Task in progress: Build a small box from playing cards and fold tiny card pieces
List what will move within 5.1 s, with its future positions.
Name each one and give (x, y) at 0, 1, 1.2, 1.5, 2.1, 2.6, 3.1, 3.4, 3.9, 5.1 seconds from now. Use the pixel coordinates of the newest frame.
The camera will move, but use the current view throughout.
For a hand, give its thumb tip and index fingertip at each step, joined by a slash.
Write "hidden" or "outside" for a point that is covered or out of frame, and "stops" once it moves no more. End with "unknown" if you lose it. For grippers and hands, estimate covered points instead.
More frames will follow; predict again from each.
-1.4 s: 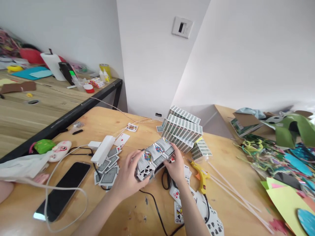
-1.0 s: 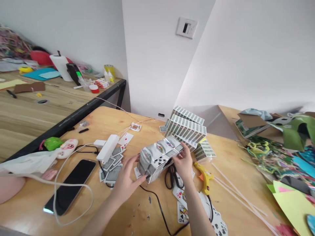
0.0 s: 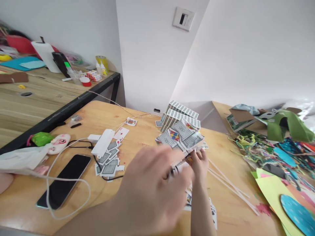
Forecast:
box made of playing cards: (181, 140) (155, 148) (155, 149) (155, 147) (150, 149) (152, 150) (152, 152) (152, 153) (151, 152) (140, 137)
left hand: (173, 177)/(178, 156) (135, 147)/(134, 136) (135, 149)/(135, 138) (130, 148)/(139, 140) (126, 149)/(129, 137) (131, 151)/(131, 136) (131, 153)/(131, 138) (131, 152)/(132, 137) (131, 150)/(132, 137) (117, 143)/(125, 137)
right hand: (191, 149)/(196, 146) (172, 153)/(176, 144) (174, 156)/(177, 146) (178, 158)/(175, 146) (175, 157)/(166, 157) (176, 161)/(174, 153) (176, 161)/(174, 157) (175, 160)/(174, 158) (195, 164)/(193, 166) (180, 142)/(175, 140)

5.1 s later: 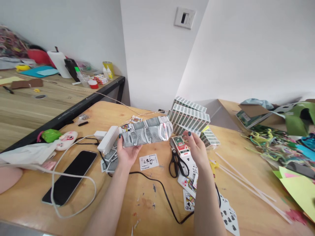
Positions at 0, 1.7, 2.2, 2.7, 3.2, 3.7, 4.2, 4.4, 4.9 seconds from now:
box made of playing cards: (146, 131) hidden (162, 137) (159, 135) stops
right hand: (189, 135)/(183, 133) (142, 152)/(139, 158) (147, 148)/(145, 151) (180, 137)/(178, 138) (163, 148)/(161, 147) (143, 151)/(143, 150) (141, 151)/(143, 150) (143, 150)/(144, 149) (176, 129)/(178, 129)

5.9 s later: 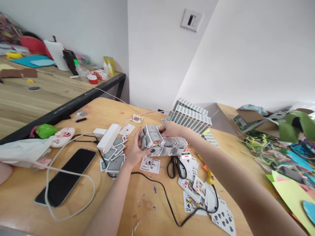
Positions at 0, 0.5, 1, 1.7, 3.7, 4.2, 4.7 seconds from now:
box made of playing cards: (162, 141) (148, 129) (149, 130) stops
black-handled scissors: (176, 165) (176, 165) (176, 165) (176, 161) (160, 191) stops
left hand: (151, 150)/(141, 129) (125, 135)/(127, 127) (138, 137)/(131, 127) (131, 136)/(129, 131) (127, 135)/(129, 132) stops
right hand: (162, 137)/(159, 137) (149, 125)/(147, 125) (174, 138)/(172, 135) (176, 160)/(178, 154) (175, 130)/(173, 127) (172, 147)/(170, 146) (177, 154)/(176, 145)

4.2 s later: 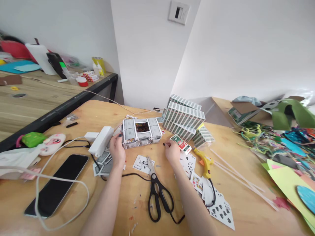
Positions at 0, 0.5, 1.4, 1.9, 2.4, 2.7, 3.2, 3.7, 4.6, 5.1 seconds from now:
red and green card pack: (181, 144) (181, 144) (181, 144) (181, 144) (181, 144) (181, 144) (181, 144) (181, 144) (172, 138) (157, 123)
right hand: (167, 145)/(165, 145) (172, 151)/(171, 143) (168, 144)/(166, 142) (140, 133)/(138, 131) (141, 138)/(138, 140) (145, 130)/(143, 133) (144, 115)/(139, 116) (150, 118)/(144, 114) (171, 145)/(173, 134) (162, 119)/(164, 110)

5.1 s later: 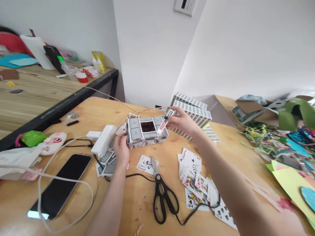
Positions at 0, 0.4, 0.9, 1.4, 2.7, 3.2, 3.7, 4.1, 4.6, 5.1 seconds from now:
box made of playing cards: (147, 130) (146, 131) (146, 130) (146, 130) (149, 148) (152, 150) (154, 150) (154, 150) (160, 151) (162, 157)
red and green card pack: (165, 123) (152, 123) (148, 125) (147, 125) (148, 145) (164, 154) stops
left hand: (125, 136)/(127, 134) (125, 136)/(127, 134) (126, 136)/(127, 134) (128, 137)/(127, 133) (123, 136)/(125, 135) (127, 134)/(131, 134) (131, 135)/(133, 135) (133, 136)/(135, 134) (139, 137)/(141, 134) (146, 145)/(149, 138)
right hand: (168, 119)/(170, 109) (153, 127)/(154, 116) (153, 129)/(145, 124) (150, 129)/(149, 125) (153, 138)/(151, 143) (164, 131)/(161, 126) (169, 134)/(165, 133) (171, 134)/(170, 136) (168, 136)/(162, 138) (180, 137)/(176, 138)

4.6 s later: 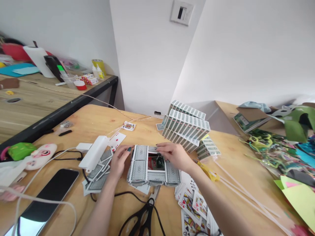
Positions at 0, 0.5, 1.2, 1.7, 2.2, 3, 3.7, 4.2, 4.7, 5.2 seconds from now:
box made of playing cards: (154, 167) (156, 174) stops
left hand: (132, 150)/(134, 147) (139, 160)/(143, 151) stops
right hand: (162, 151)/(156, 153) (177, 149)/(173, 150) (169, 147)/(170, 148) (157, 134)/(152, 132) (149, 144)/(149, 135) (152, 149)/(151, 137) (153, 146)/(157, 149) (156, 144)/(162, 157) (169, 137)/(165, 139) (169, 144)/(165, 140)

